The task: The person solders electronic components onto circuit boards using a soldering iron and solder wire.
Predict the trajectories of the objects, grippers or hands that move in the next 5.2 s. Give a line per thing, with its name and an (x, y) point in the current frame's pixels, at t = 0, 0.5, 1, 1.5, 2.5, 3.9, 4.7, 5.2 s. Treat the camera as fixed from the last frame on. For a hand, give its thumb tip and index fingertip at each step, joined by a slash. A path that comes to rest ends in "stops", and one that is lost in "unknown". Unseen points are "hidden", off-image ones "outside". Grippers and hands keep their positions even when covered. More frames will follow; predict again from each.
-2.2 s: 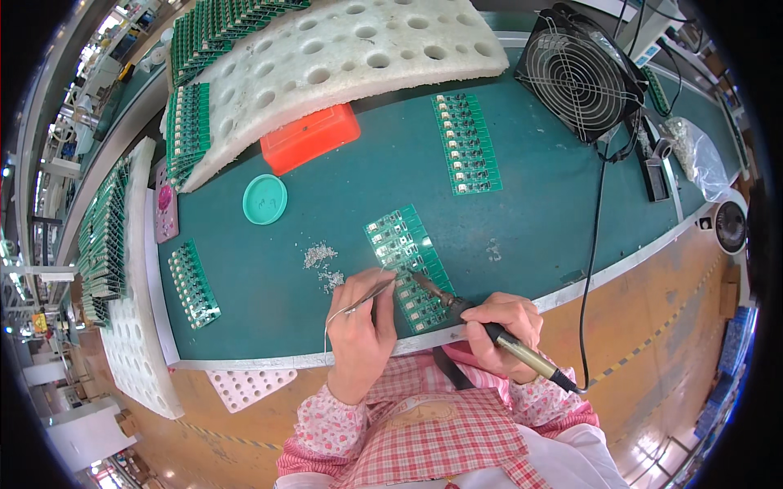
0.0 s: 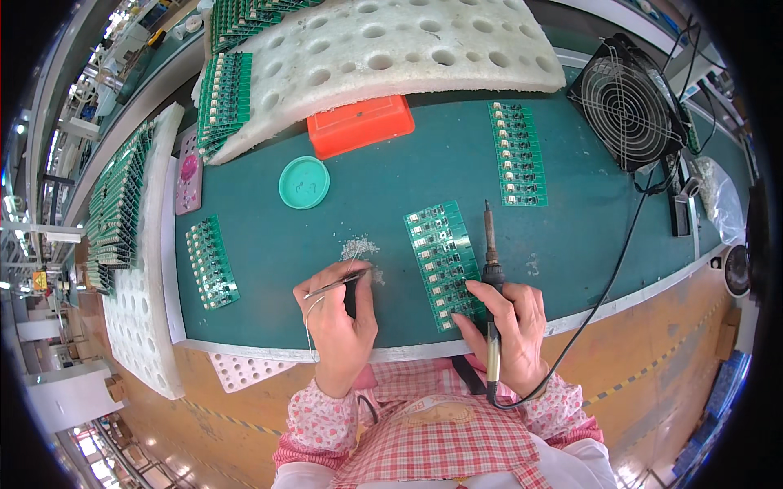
soldering iron: (493, 300) (493, 299) (496, 300) (493, 300) (528, 327) (509, 343) (534, 332) (538, 328)
metal tweezers: (335, 285) (336, 284) (388, 302) (393, 304) (399, 302) (403, 302) (389, 304) (266, 251)
solder wire: (310, 307) (310, 306) (353, 317) (359, 317) (361, 317) (362, 317) (349, 322) (244, 286)
left hand: (361, 280)/(362, 272) (361, 280)/(365, 271) (414, 297)/(418, 288) (417, 296)/(424, 286) (418, 294)/(426, 280) (418, 294)/(427, 278) (408, 294)/(411, 283) (287, 253)/(283, 246)
right hand: (462, 317)/(472, 282) (462, 317)/(472, 283) (461, 318)/(475, 283) (460, 322)/(472, 284) (511, 334)/(523, 315) (476, 327)/(488, 321) (508, 320)/(518, 314) (522, 322)/(528, 311)

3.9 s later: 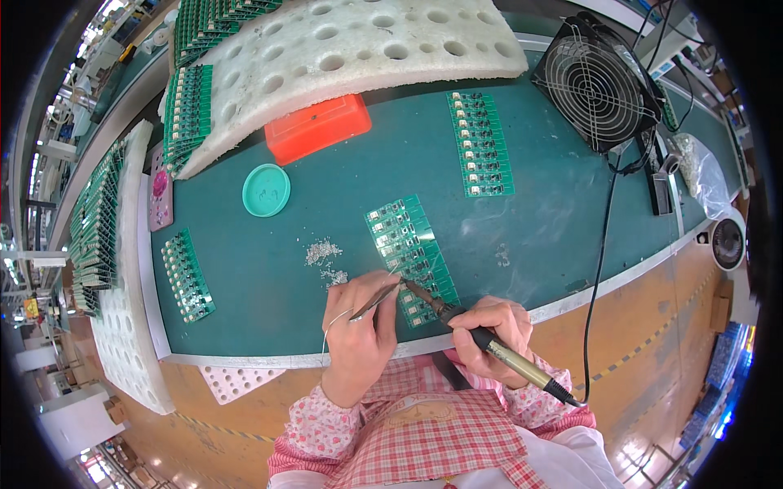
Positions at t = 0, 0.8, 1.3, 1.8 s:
soldering iron: (483, 337) (510, 324) (513, 320) (513, 310)
metal tweezers: (374, 302) (360, 305) (236, 261) (267, 268)
solder wire: (333, 320) (320, 326) (217, 297) hidden
left hand: (387, 293)/(394, 276) (377, 294)/(378, 282) (255, 261)/(251, 254) (203, 244)/(187, 236)
right hand: (448, 322)/(459, 316) (481, 314)/(491, 306) (496, 315)/(501, 303) (501, 302)/(502, 294)

